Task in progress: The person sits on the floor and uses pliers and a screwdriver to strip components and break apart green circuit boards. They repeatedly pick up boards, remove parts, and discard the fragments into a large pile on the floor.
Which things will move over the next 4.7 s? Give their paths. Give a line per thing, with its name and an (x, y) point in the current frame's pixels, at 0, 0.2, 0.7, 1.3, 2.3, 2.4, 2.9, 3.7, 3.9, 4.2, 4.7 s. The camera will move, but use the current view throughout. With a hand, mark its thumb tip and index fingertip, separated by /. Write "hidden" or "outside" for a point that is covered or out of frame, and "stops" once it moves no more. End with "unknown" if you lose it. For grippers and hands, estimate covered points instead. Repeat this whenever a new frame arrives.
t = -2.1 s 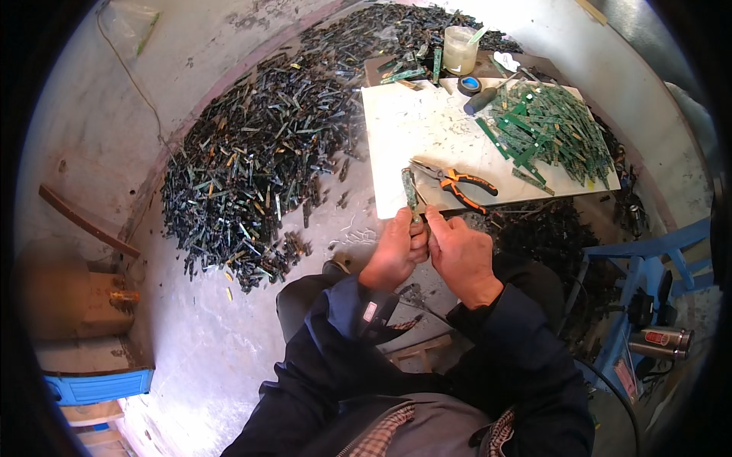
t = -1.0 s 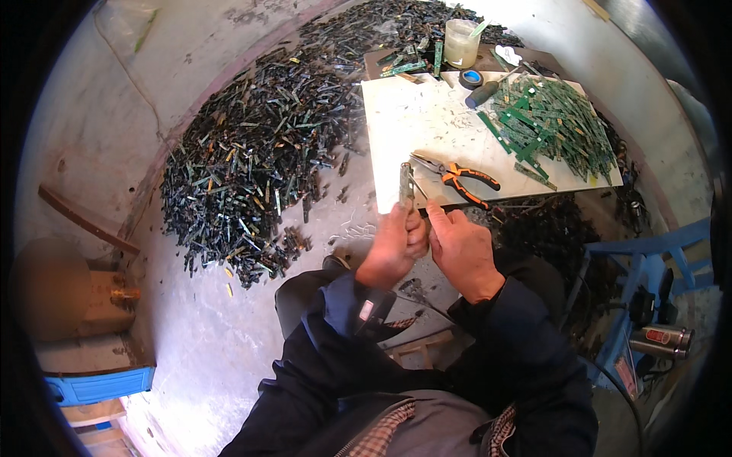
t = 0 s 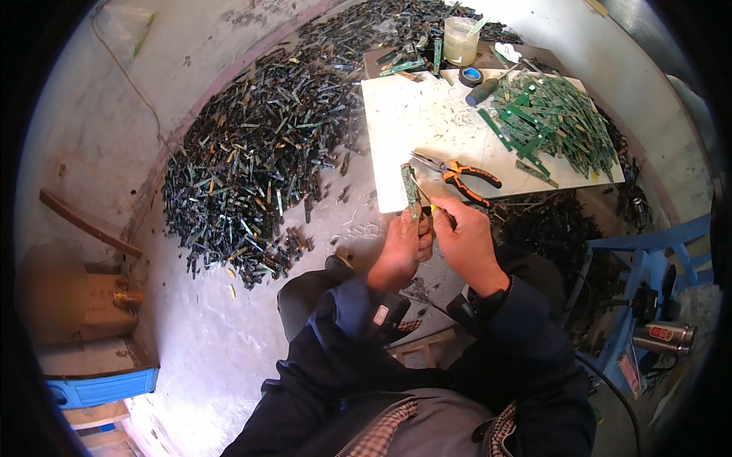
yellow and black screwdriver: (435, 209) (432, 209) (444, 213) (442, 200) (445, 205) (444, 205) (492, 159) (485, 154) stops
green circuit board strip: (412, 192) (410, 191) (414, 193) (415, 189) (410, 185) (411, 183) (415, 186) (442, 193) (434, 199) (430, 208) (441, 196)
black plastic strip: hidden hidden hidden (414, 189) (406, 186) (407, 185) (413, 191) (436, 199) (436, 201) (436, 205) (436, 212)
left hand: (410, 205)/(430, 225) (410, 205)/(434, 215) (413, 203)/(412, 232) (415, 193)/(415, 223) (411, 193)/(414, 222) (412, 194)/(414, 222) (415, 198)/(414, 229) (438, 209)/(435, 241) (441, 217)/(436, 239) (444, 217)/(441, 240) (444, 213)/(436, 248)
right hand: (439, 212)/(436, 200) (436, 219)/(433, 202) (453, 212)/(441, 203) (449, 214)/(445, 197) (454, 206)/(441, 196) (454, 205)/(441, 197) (494, 172)/(492, 154) (448, 190)/(438, 170) (450, 189)/(439, 168) (442, 197)/(437, 178) (448, 193)/(447, 179)

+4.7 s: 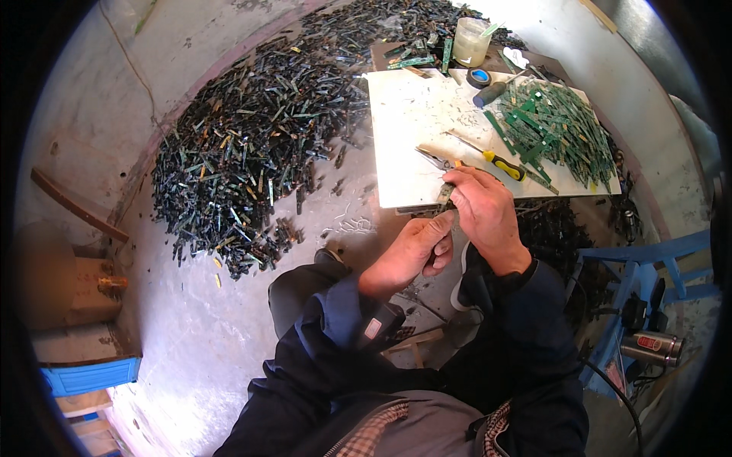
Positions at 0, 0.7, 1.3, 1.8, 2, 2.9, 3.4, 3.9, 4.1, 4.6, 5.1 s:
green circuit board strip: (446, 194) (474, 162) (467, 176) (484, 177) (491, 180) (500, 186) (494, 196) (494, 203) (501, 206) (451, 286) (474, 284)
black plastic strip: (440, 210) (448, 214) (447, 215) (446, 216) (451, 221) (462, 221) (464, 224) (457, 234) (471, 232) (442, 294) (441, 316)
left hand: (448, 212)/(438, 247) (455, 221)/(436, 256) (446, 229)/(425, 264) (438, 231)/(414, 268) (448, 236)/(422, 271) (454, 239)/(432, 266) (460, 240)/(434, 270) (453, 247)/(431, 276) (467, 249)/(441, 281) (450, 295)/(431, 317) (449, 323)/(430, 341)
right hand: (453, 192)/(453, 177) (464, 174)/(458, 181) (458, 190)/(455, 190) (471, 180)/(454, 183) (477, 189)/(464, 189) (486, 192)/(476, 189) (494, 187)/(476, 196) (488, 202)/(475, 205) (500, 199)/(486, 203) (466, 281)/(465, 279) (469, 289)/(457, 291)

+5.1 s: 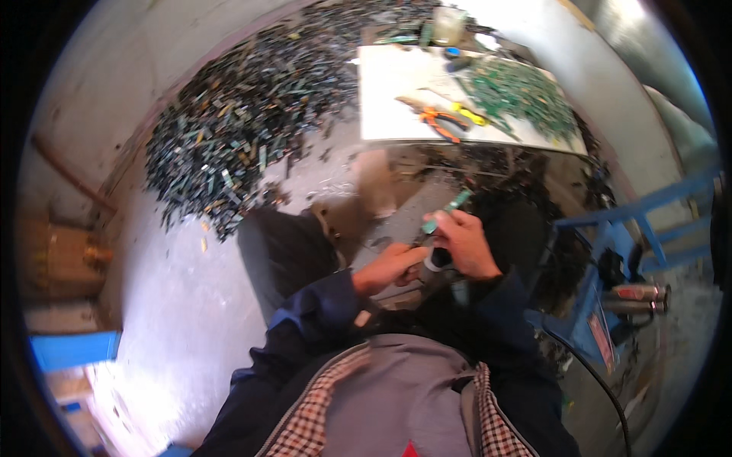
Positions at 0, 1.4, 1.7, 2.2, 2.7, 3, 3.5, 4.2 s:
orange and black pliers: (430, 115) (430, 115) (430, 115) (430, 115) (430, 115) (430, 115) (432, 125) (439, 216)
green circuit board strip: (446, 213) (436, 207) (426, 231) (412, 242) (409, 221) (397, 208) (378, 201) (384, 200)
left hand: (425, 249)/(408, 267) (399, 222)/(394, 251) (392, 214)/(390, 244) (409, 229)/(404, 254) (407, 226)/(402, 251) (393, 215)/(392, 241) (377, 208)/(379, 234) (382, 209)/(382, 233)
right hand: (441, 215)/(431, 221) (447, 204)/(442, 213) (434, 229)/(428, 228) (431, 231)/(425, 233) (445, 173)/(449, 167) (446, 141)/(458, 117) (434, 137)/(446, 134) (438, 235)/(432, 230)

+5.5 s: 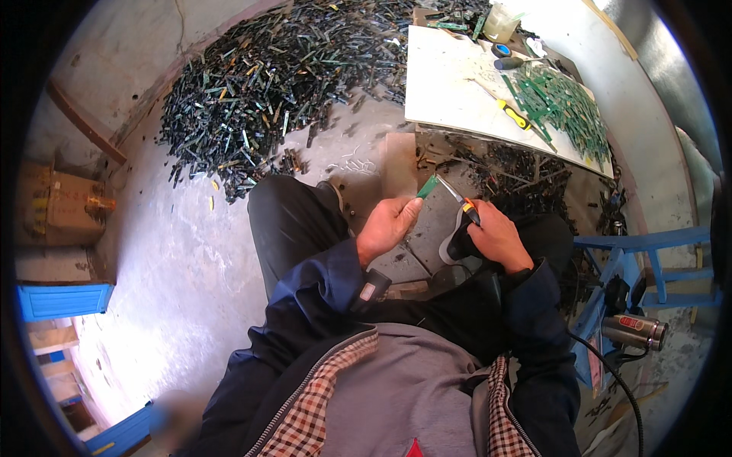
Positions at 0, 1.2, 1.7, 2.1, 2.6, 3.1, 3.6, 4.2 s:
orange and black pliers: (468, 207) (473, 214) (472, 216) (472, 216) (483, 205) (469, 214) stops
right hand: (475, 224)/(473, 209) (477, 238)/(469, 229) (475, 235)/(467, 231) (477, 236)/(473, 231) (484, 220)/(486, 212) (474, 230)/(471, 225) (468, 235)/(467, 232) (465, 236)/(465, 231)

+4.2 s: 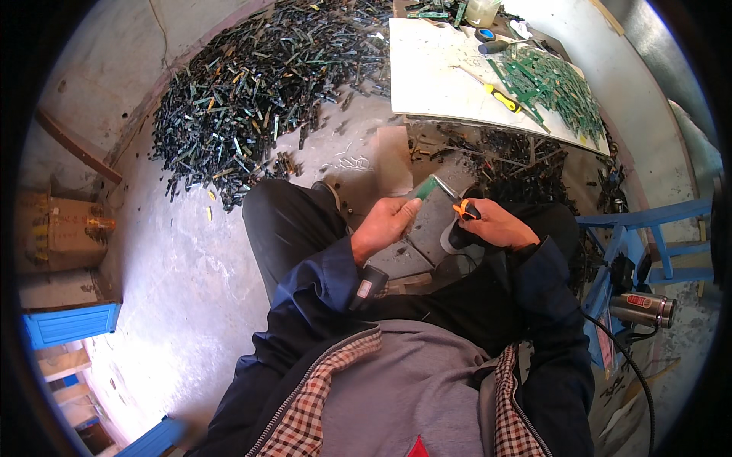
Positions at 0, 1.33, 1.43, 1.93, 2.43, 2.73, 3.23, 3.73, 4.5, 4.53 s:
orange and black pliers: (464, 208) (466, 208) (466, 208) (466, 208) (463, 193) (468, 206) (467, 184) (468, 180) (491, 170) (491, 170)
green circuit board strip: (421, 193) (420, 193) (420, 193) (421, 193) (415, 195) (422, 193) (429, 198) (433, 201) (440, 197) (440, 198)
right hand: (464, 225)/(463, 220) (468, 225)/(467, 218) (467, 227)/(466, 220) (467, 225)/(463, 218) (475, 203)/(475, 193) (466, 231)/(461, 232) (456, 190)/(452, 195) (455, 193)/(451, 187) (471, 184)/(470, 173) (471, 184)/(471, 172)

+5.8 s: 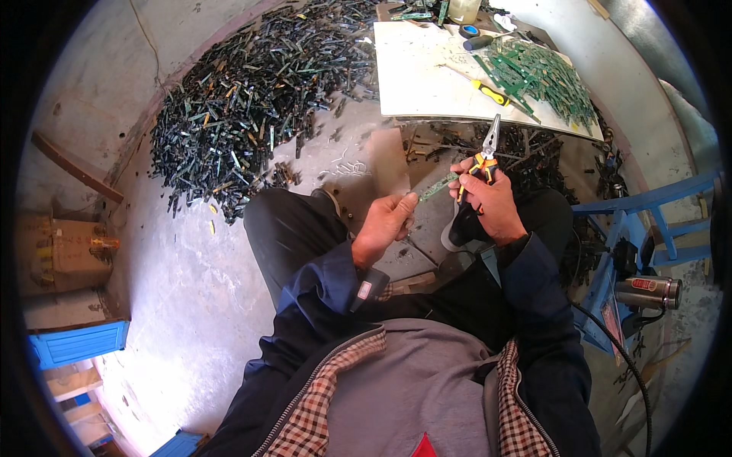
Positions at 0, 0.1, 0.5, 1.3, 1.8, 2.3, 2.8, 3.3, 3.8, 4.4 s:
orange and black pliers: (484, 165) (484, 163) (479, 167) (482, 162) (481, 162) (509, 117) (476, 63) (460, 60) stops
green circuit board strip: (435, 189) (435, 189) (433, 190) (440, 193) (438, 191) (427, 175) (434, 113) (440, 124) stops
left hand: (414, 196)/(412, 218) (414, 196)/(411, 218) (414, 195)/(412, 216) (423, 204)/(418, 226) (422, 202)/(416, 224) (411, 188)/(409, 213) (416, 123)/(416, 149) (423, 129)/(420, 156) stops
right hand: (466, 177)/(465, 166) (465, 178)/(464, 166) (462, 178)/(461, 169) (468, 173)/(462, 161) (469, 171)/(464, 162) (505, 129)/(510, 119) (477, 76)/(484, 56) (477, 67)/(485, 59) (495, 63)/(501, 55) outside

